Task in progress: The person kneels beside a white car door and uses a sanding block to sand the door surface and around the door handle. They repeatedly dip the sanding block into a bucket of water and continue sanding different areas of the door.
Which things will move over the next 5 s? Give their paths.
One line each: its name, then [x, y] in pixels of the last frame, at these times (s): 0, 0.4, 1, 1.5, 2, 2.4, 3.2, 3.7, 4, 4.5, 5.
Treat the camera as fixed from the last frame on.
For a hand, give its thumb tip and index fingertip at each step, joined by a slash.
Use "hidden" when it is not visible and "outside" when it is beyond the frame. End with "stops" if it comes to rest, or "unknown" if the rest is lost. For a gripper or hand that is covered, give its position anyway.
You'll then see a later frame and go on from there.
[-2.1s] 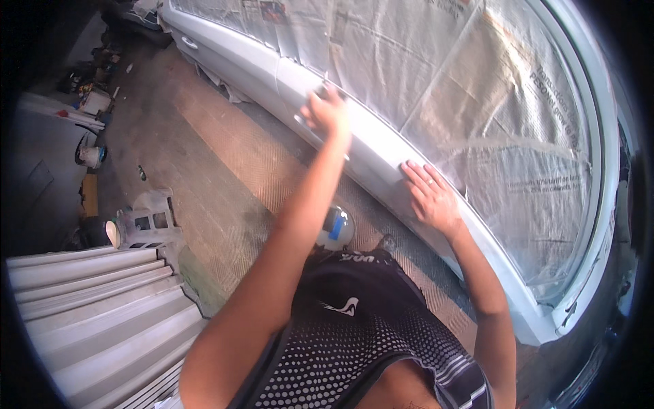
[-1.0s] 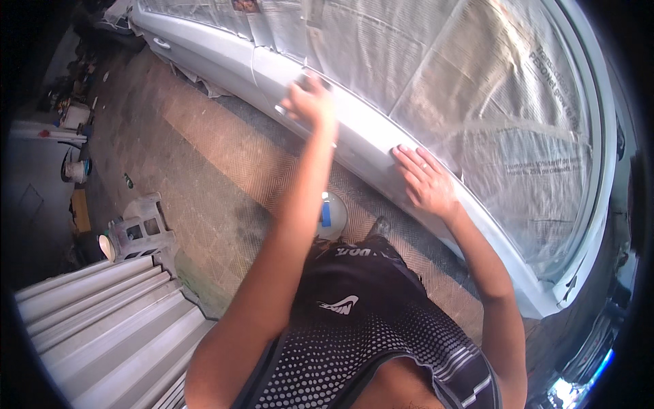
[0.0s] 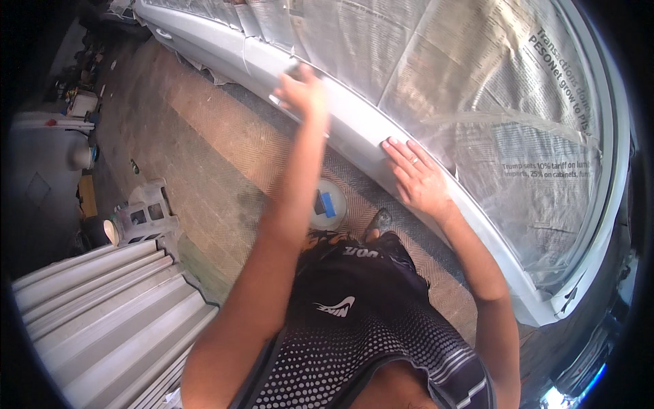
dark sandpaper-wrapped sanding block: [305, 73] [389, 132] [409, 148] [255, 48] [258, 54] [345, 94] [250, 44] [362, 110] [322, 77] [326, 82] [250, 44]
left hand: [307, 69]/[298, 75] [391, 125]/[370, 128] [410, 138]/[394, 145] [260, 41]/[254, 48] [262, 47]/[258, 52] [350, 90]/[341, 96] [254, 37]/[248, 40] [366, 103]/[357, 109] [323, 75]/[316, 80] [326, 77]/[319, 86] [256, 39]/[252, 45]
right hand: [401, 182]/[393, 166] [413, 184]/[403, 177] [462, 218]/[451, 217] [442, 204]/[431, 201] [438, 206]/[428, 200] [437, 202]/[427, 202] [470, 243]/[464, 229] [462, 237]/[458, 225] [463, 234]/[456, 224] [463, 235]/[456, 224] [465, 240]/[461, 227]

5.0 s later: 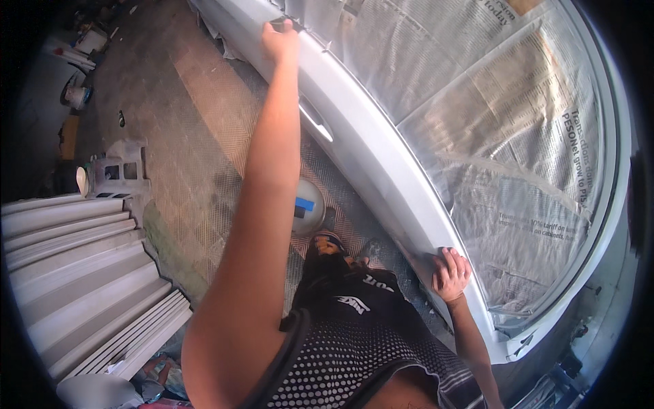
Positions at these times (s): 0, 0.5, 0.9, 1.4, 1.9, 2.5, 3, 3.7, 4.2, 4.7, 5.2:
dark sandpaper-wrapped sanding block: [283, 26] [330, 197] [280, 208] [281, 173] [286, 108] [301, 75] [314, 89] [294, 75] [291, 67] [309, 111] [233, 155]
left hand: [291, 23]/[284, 28] [332, 191]/[326, 192] [283, 204]/[280, 202] [283, 204]/[286, 206] [284, 115]/[284, 103] [314, 78]/[297, 70] [323, 86]/[304, 77] [312, 80]/[296, 75] [307, 75]/[297, 69] [304, 113]/[311, 106] [231, 150]/[234, 150]
right hand: [437, 272]/[436, 259] [378, 234]/[369, 225] [319, 210]/[317, 216] [300, 204]/[301, 208] [336, 110]/[320, 94] [341, 108]/[328, 89] [347, 106]/[330, 90] [346, 105]/[329, 93] [345, 108]/[326, 91] [349, 110]/[328, 91] [312, 122]/[333, 115]

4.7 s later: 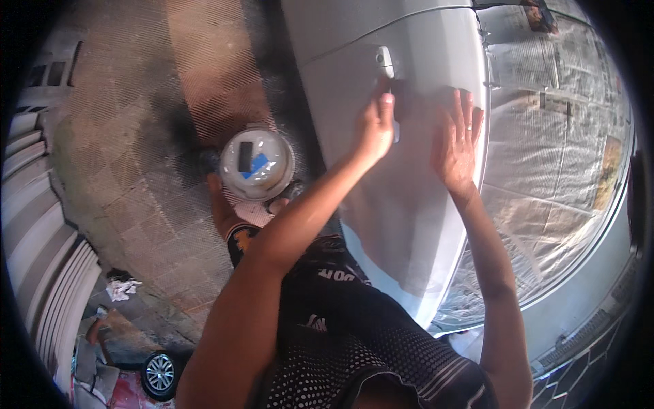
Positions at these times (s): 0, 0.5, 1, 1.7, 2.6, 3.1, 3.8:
dark sandpaper-wrapped sanding block: [384, 90] [229, 85] [219, 44] [348, 39] [437, 77] [427, 44] [439, 70]
white front car door: [414, 194] [414, 194] [414, 194] [383, 136] [373, 107] [378, 105] [381, 103]
left hand: [387, 93]/[380, 81] [231, 77]/[229, 77] [231, 49]/[227, 45] [351, 57]/[358, 48] [432, 80]/[446, 78] [423, 66]/[437, 58] [432, 74]/[445, 71]
right hand: [440, 128]/[441, 100] [356, 91]/[379, 95] [364, 87]/[376, 108] [372, 89]/[390, 106] [401, 73]/[423, 96] [402, 71]/[422, 93] [400, 78]/[417, 95]

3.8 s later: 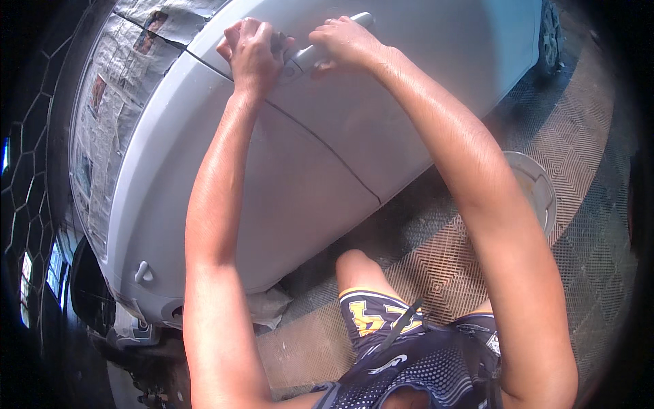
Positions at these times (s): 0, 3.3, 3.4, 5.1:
dark sandpaper-wrapped sanding block: [277, 45] [505, 236] [511, 240] hidden
white front car door: [368, 87] [421, 63] [421, 63] [415, 88]
left hand: [287, 47]/[272, 39] [507, 238]/[500, 230] [508, 236]/[500, 230] [473, 274]/[469, 271]

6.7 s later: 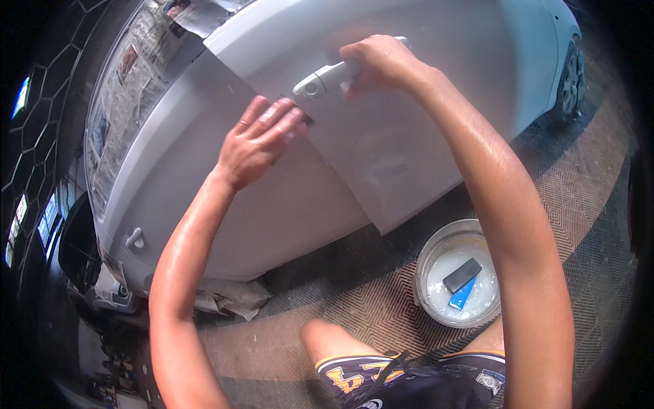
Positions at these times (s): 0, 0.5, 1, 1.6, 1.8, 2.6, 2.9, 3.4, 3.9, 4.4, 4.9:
dark sandpaper-wrapped sanding block: [294, 117] [294, 123] [301, 136] [296, 123] [281, 108] [311, 150] [274, 103] [278, 110] [307, 128] [339, 128] [341, 122]
left hand: [281, 141]/[303, 128] [279, 139]/[298, 129] [284, 147]/[302, 143] [277, 139]/[300, 130] [269, 133]/[290, 121] [291, 156]/[314, 149] [253, 117]/[276, 102] [260, 123]/[279, 109] [285, 141]/[308, 133] [325, 131]/[347, 114] [321, 127]/[349, 110]
right hand: [355, 91]/[356, 69] [356, 94]/[357, 70] [357, 95]/[354, 69] [356, 93]/[356, 69] [356, 94]/[356, 70] [358, 94]/[358, 69] [356, 94]/[359, 69] [358, 98]/[354, 70] [358, 93]/[358, 67] [330, 63]/[334, 62] [331, 58]/[339, 63]

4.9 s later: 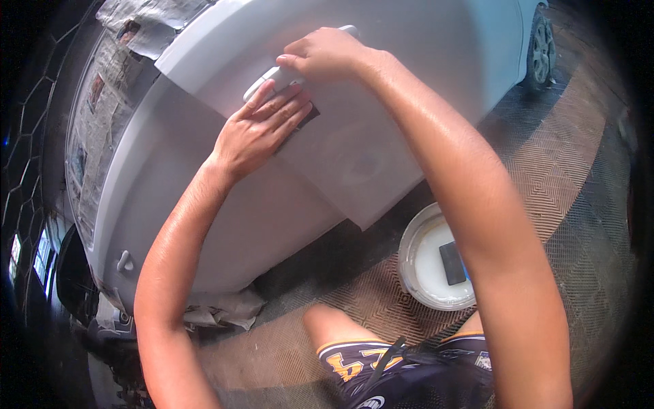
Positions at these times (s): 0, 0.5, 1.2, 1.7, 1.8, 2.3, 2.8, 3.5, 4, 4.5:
dark sandpaper-wrapped sanding block: [297, 120] [267, 154] [282, 135] [281, 140] [276, 143] [304, 124] [294, 125] [312, 117] [281, 131] [301, 128]
left hand: [279, 128]/[304, 107] [258, 147]/[282, 120] [263, 138]/[291, 113] [267, 144]/[288, 116] [263, 149]/[284, 121] [284, 135]/[308, 107] [278, 133]/[304, 104] [295, 126]/[318, 97] [265, 136]/[290, 109] [281, 135]/[305, 106]
right hand: [279, 58]/[290, 62] [280, 62]/[284, 61] [278, 61]/[283, 60] [290, 57]/[295, 60] [287, 56]/[293, 59] [279, 57]/[285, 56] [275, 60]/[278, 57] [270, 59]/[276, 59] [279, 56]/[286, 57] [278, 60]/[283, 58]

